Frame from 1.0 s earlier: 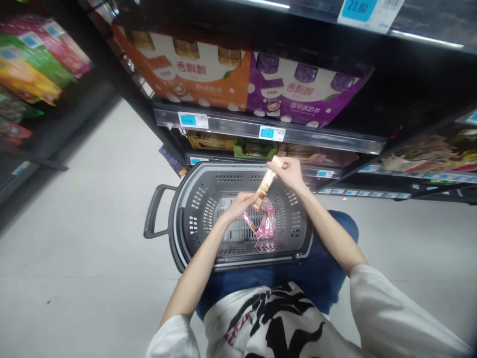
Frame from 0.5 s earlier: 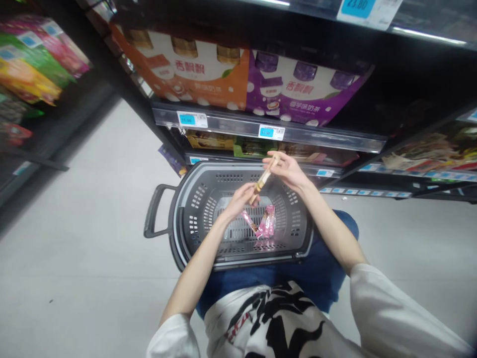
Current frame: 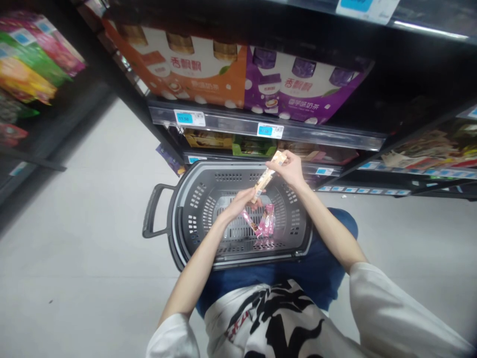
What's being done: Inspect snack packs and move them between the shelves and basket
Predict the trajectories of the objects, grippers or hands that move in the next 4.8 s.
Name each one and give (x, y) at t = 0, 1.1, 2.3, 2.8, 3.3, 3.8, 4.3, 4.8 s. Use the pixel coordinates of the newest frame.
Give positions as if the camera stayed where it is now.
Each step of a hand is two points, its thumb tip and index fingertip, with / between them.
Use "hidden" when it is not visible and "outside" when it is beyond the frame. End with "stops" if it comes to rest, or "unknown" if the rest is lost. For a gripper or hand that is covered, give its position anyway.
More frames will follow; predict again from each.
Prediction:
beige snack stick pack: (268, 175) (322, 152) hidden hidden hidden hidden hidden hidden
pink snack stick pack: (263, 226) (263, 226) (263, 226) (264, 222) (266, 219) (267, 217) (258, 214) (261, 167)
pink snack stick pack: (250, 222) (250, 222) (250, 222) (252, 224) (254, 226) (256, 228) (249, 216) (245, 184)
left hand: (256, 189)/(265, 192) (254, 188)/(254, 183) (241, 183)/(241, 177) (234, 183)/(236, 177) (234, 185)/(236, 179) (236, 186)/(238, 179) (232, 182)/(235, 177) (252, 187)/(254, 186)
right hand: (266, 163)/(278, 163) (318, 146)/(324, 147) (262, 193)/(270, 196) (247, 231)/(251, 225) unknown

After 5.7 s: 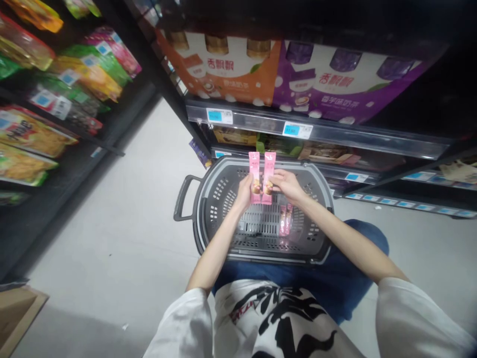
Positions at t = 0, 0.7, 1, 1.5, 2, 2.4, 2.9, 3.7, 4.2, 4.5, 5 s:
pink snack stick pack: (268, 177) (273, 176) (273, 176) (284, 175) (285, 176) (285, 175) (275, 180) (421, 170) (363, 173) (361, 166) hidden
pink snack stick pack: (255, 177) (256, 174) (255, 182) (254, 181) (255, 181) (257, 181) (259, 182) (264, 186) (262, 185) (261, 186) (267, 188)
left hand: (253, 171)/(261, 174) (262, 178)/(256, 173) (252, 173)/(261, 178) (249, 171)/(262, 175) (251, 172)/(262, 176) (264, 180)/(259, 175) (264, 181)/(259, 175) (271, 186)/(268, 182) (269, 184)/(265, 181) (267, 184)/(265, 181) (266, 195)/(272, 178)
right hand: (265, 177)/(268, 175) (269, 175)/(269, 174) (271, 176)/(269, 174) (278, 161)/(270, 167) (289, 157)/(271, 165) (284, 165)/(281, 167) (270, 179)/(272, 176) (415, 166)/(419, 168) (367, 164)/(367, 165) (370, 164)/(365, 163) (276, 183)/(275, 180)

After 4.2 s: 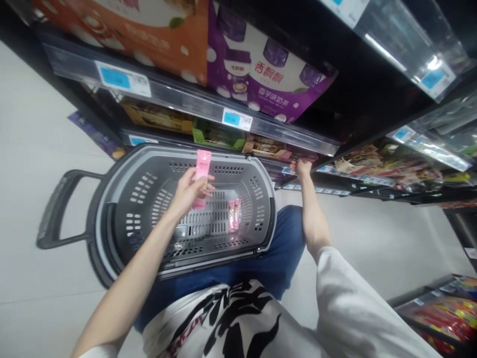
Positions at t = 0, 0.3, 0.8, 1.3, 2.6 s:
pink snack stick pack: (201, 178) (199, 179) (209, 180) (232, 163) (297, 160)
left hand: (209, 177)/(206, 174) (207, 177)/(205, 173) (207, 189)/(214, 169) (214, 184)/(214, 172) (216, 186)/(218, 182)
right hand: (297, 158)/(297, 159) (298, 158)/(295, 157) (217, 175)/(216, 172) (233, 166)/(234, 163) (295, 159)/(295, 160)

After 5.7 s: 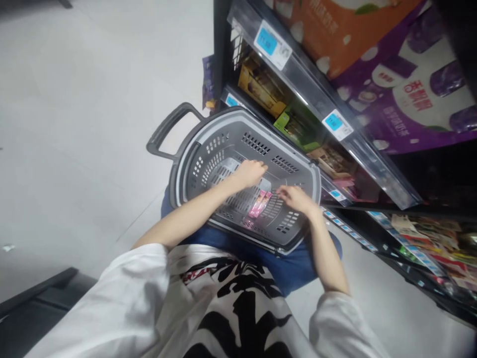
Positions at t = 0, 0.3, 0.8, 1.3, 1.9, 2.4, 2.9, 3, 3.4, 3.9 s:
pink snack stick pack: (257, 205) (256, 207) (258, 207) (268, 194) (290, 164) (292, 161) (289, 166) stops
left hand: (259, 173)/(262, 172) (256, 173)/(259, 172) (257, 174)/(259, 172) (257, 166)/(257, 166) (285, 175)/(284, 170) (285, 168)/(284, 160) (286, 174)/(284, 172) (286, 174)/(284, 172) (278, 171)/(282, 169) (285, 173)/(280, 166)
right hand: (279, 198)/(275, 197) (255, 201)/(255, 200) (252, 205)/(253, 204) unknown

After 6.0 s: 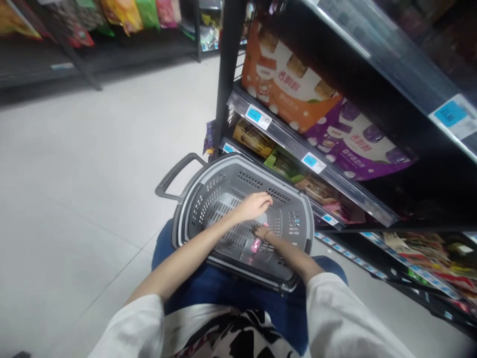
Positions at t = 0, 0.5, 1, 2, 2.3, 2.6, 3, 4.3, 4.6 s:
pink snack stick pack: (258, 242) (267, 224) (285, 191) (297, 194) (294, 193) (303, 194) (301, 196) (346, 235) (354, 232)
left hand: (267, 204)/(272, 206) (265, 202)/(269, 204) (272, 195)/(270, 188) (276, 215)/(274, 202) (275, 211)/(274, 203) (264, 204)/(274, 202) (267, 209)/(272, 212) (280, 206)/(278, 207) (281, 212)/(278, 212)

